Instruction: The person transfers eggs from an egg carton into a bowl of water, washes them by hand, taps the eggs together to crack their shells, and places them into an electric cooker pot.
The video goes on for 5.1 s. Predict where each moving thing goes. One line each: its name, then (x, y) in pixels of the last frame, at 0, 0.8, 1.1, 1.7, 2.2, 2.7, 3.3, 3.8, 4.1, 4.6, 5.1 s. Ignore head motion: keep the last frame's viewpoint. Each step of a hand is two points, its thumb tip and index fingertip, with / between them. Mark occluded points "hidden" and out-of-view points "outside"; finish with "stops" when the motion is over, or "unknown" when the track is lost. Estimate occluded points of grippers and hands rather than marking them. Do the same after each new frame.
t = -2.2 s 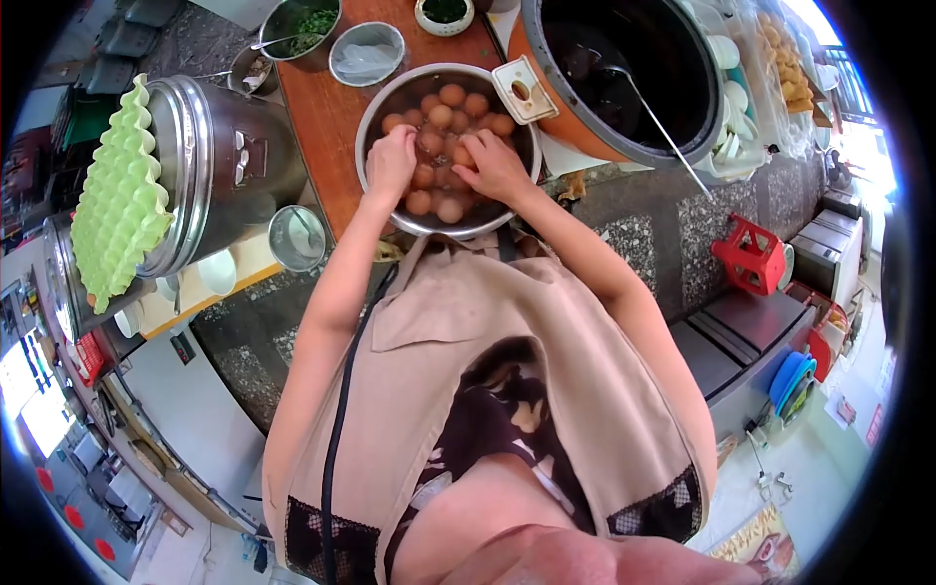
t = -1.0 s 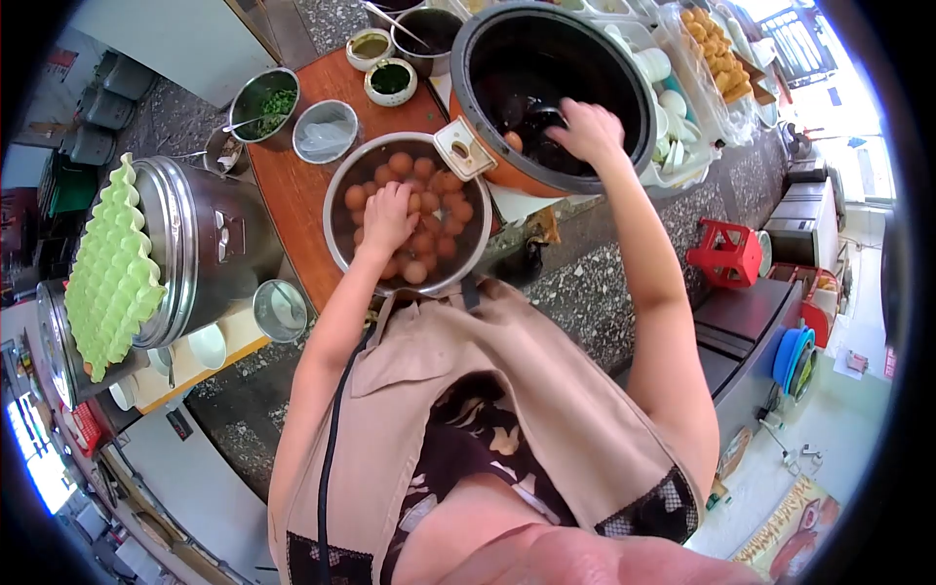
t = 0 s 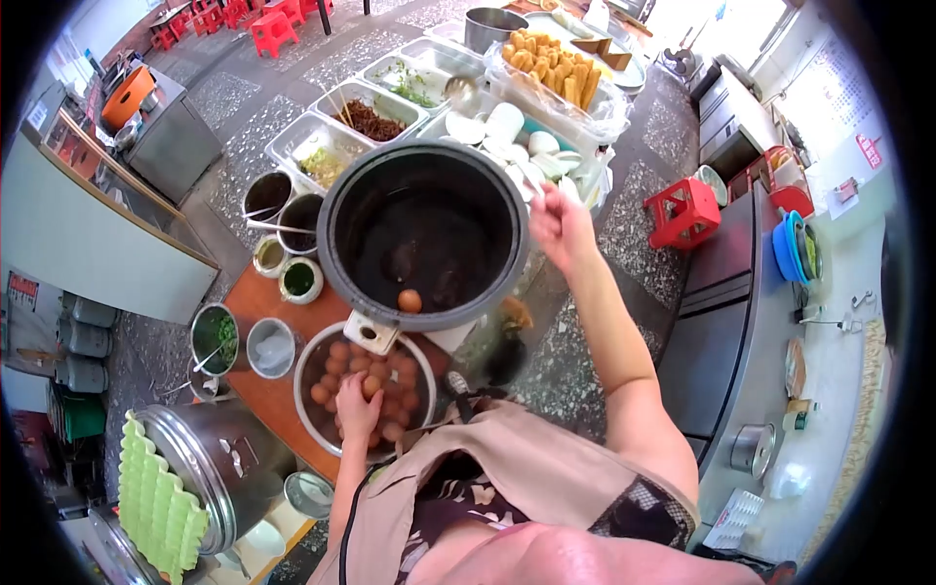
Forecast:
metal ladle: (497, 139) (497, 21) (510, 10) hidden hidden hidden hidden hidden hidden hidden hidden
brown egg: (371, 386) hidden hidden (358, 405) (357, 401) (356, 397) (355, 393) (436, 275) (442, 235) stops
left hand: (381, 392)/(365, 374) (389, 394)/(369, 376) (384, 391)/(370, 372) (367, 403)/(356, 391) (356, 399)/(370, 408) (352, 397)/(370, 403) (352, 394)/(350, 384) (368, 400)/(353, 384) (367, 410)/(357, 399) (365, 399)/(367, 402) (360, 397)/(376, 411)
right hand: (544, 198)/(534, 183) (497, 27)/(491, 29) (454, 56)/(444, 59) (362, 386)/(373, 392) (351, 416)/(365, 412) (352, 404)/(363, 401) (371, 397)/(360, 382) (431, 278)/(435, 260) (358, 385)/(375, 388) (360, 411)/(371, 406) (363, 397)/(371, 397)

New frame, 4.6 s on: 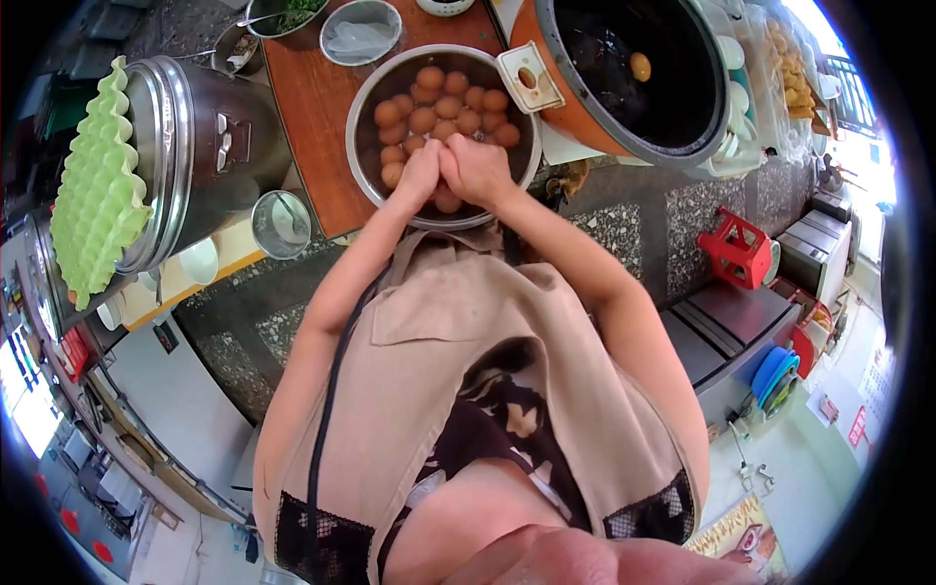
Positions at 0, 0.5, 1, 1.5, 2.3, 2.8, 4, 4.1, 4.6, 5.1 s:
brown egg: hidden hidden hidden hidden hidden (442, 132) (600, 81) stops
brown egg: hidden hidden hidden hidden hidden (470, 159) (622, 107) stops
left hand: (446, 146)/(439, 151) (441, 140)/(448, 167) (444, 136)/(446, 117) (449, 137)/(439, 123) (447, 141)/(447, 129) (430, 108)/(448, 120) (432, 139)/(434, 131) (426, 146)/(437, 133) (446, 136)/(442, 131) (444, 137)/(436, 132)
right hand: (439, 155)/(452, 158) (452, 142)/(454, 148) (476, 118)/(472, 104) (467, 127)/(475, 116) (466, 133)/(464, 121) (457, 117)/(446, 135) (514, 141)/(512, 133) (496, 161)/(492, 154) (473, 145)/(475, 127) (461, 139)/(465, 124)

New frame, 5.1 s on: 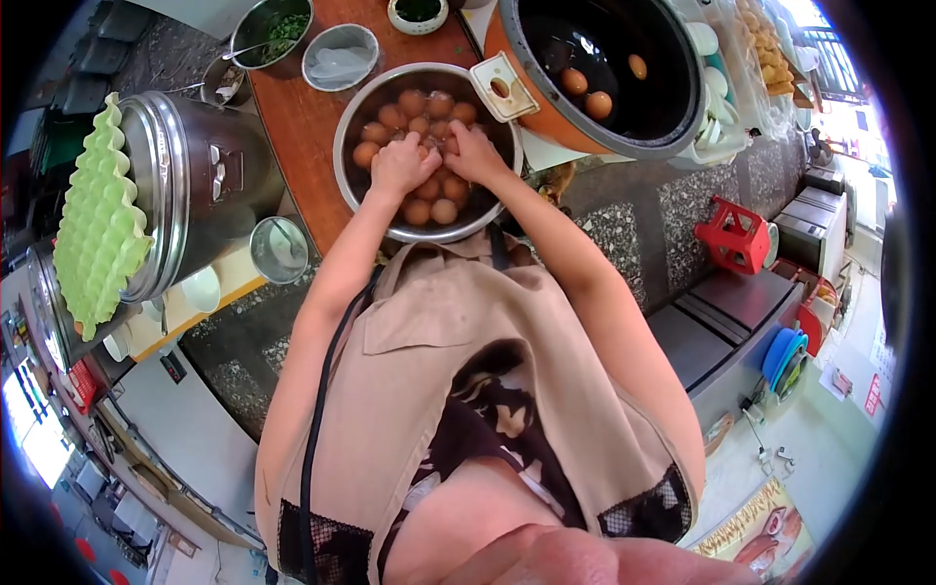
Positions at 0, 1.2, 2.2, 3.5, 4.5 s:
left hand: (428, 152)/(420, 149) (429, 149)/(427, 142) (427, 192)/(425, 169) (439, 165)/(433, 156) (436, 165)/(432, 151)
right hand: (444, 153)/(447, 138) (447, 140)/(454, 135) (596, 72)/(601, 63) (448, 164)/(447, 147) (446, 154)/(459, 140)

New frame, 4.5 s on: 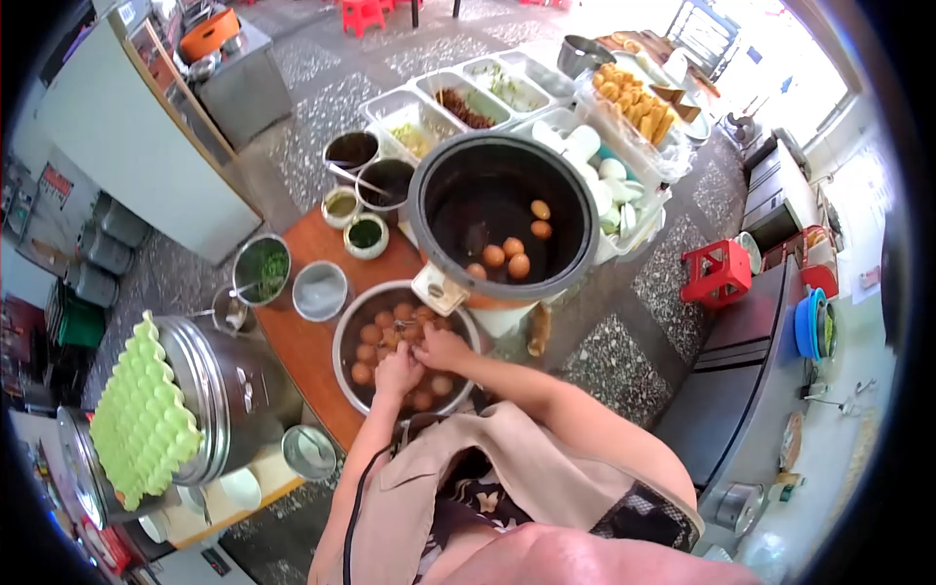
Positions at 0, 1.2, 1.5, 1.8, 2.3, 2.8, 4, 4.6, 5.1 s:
brown egg: hidden hidden hidden hidden (415, 368) (533, 256) (538, 268) stops
left hand: (414, 361)/(409, 350) (409, 359)/(407, 351) (407, 355)/(402, 350) (408, 355)/(407, 344) (386, 333)/(405, 330) (437, 399)/(424, 381) (420, 375)/(420, 378) (420, 370)/(407, 357) (419, 370)/(410, 360)
right hand: (419, 349)/(426, 336) (420, 358)/(419, 337) (424, 348)/(424, 334) (420, 352)/(415, 336) (393, 344)/(392, 356) (532, 270)/(541, 254) (428, 386)/(422, 372) (420, 371)/(415, 354) (415, 362)/(418, 361)

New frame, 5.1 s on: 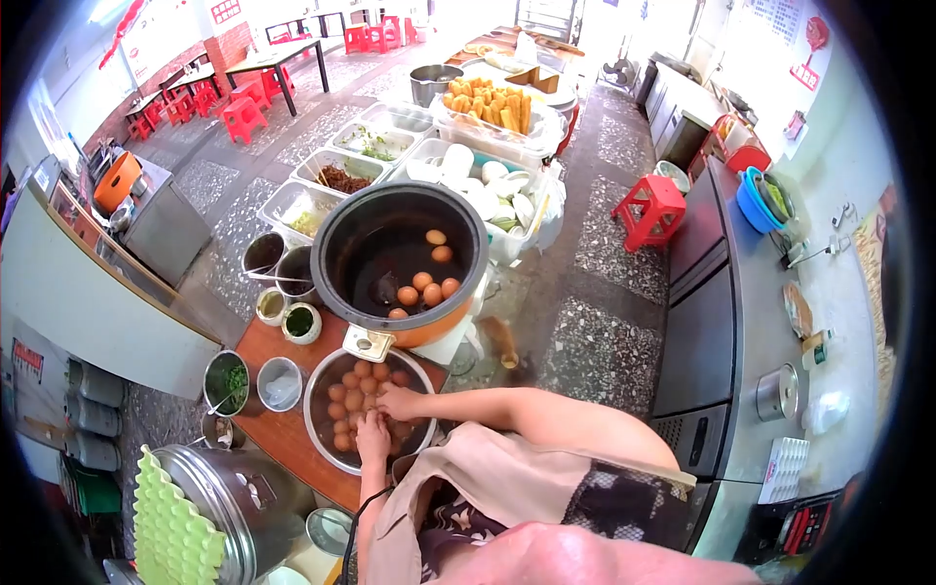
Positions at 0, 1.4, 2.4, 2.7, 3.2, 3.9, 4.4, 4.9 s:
left hand: (386, 419)/(376, 413) (384, 426)/(378, 418) (415, 435)/(401, 422) (421, 430)/(403, 411) (426, 413)/(409, 403) (413, 420)/(402, 416) (386, 414)/(377, 406) (378, 414)/(373, 404)
right hand: (380, 413)/(383, 412) (382, 410)/(383, 400) (432, 282)/(429, 268) (439, 293)/(422, 280) (449, 285)/(428, 274) (374, 339)/(367, 334) (396, 409)/(379, 398) (391, 405)/(384, 400)

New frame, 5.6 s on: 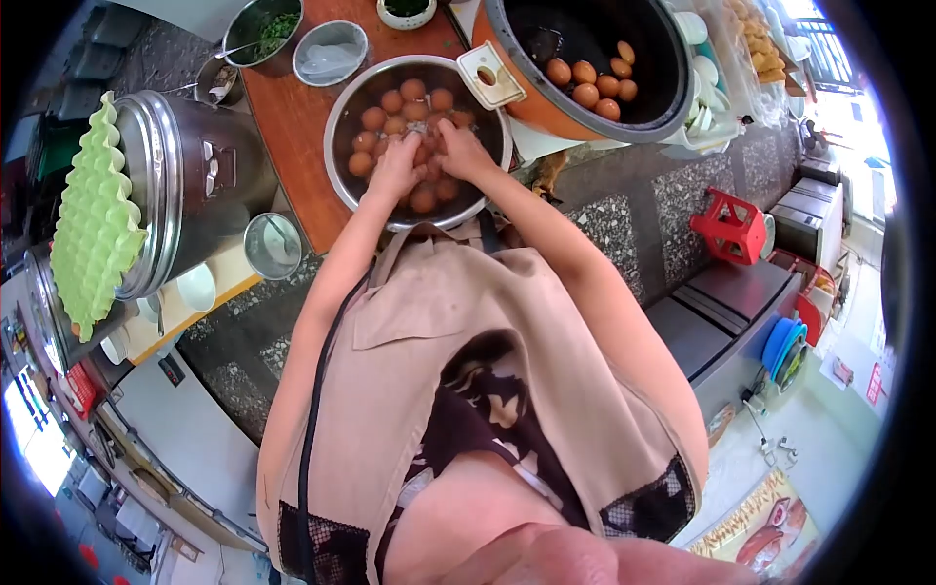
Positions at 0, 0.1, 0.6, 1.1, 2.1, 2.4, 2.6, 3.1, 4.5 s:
brown egg: hidden hidden hidden hidden hidden hidden (447, 144) (435, 168) hidden
left hand: (425, 159)/(422, 142) (426, 156)/(419, 141) (422, 167)/(423, 146) (425, 157)/(429, 141) (425, 152)/(426, 141) (421, 153)/(426, 140) (412, 129)/(412, 128) (383, 118)/(404, 122) (407, 206)/(412, 195)
right hand: (437, 150)/(439, 143) (433, 147)/(436, 145) (432, 154)/(437, 137) (434, 153)/(439, 137) (435, 148)/(433, 142) (437, 145)/(439, 133) (437, 128)/(433, 138) (417, 133)/(407, 143) (465, 132)/(464, 129)

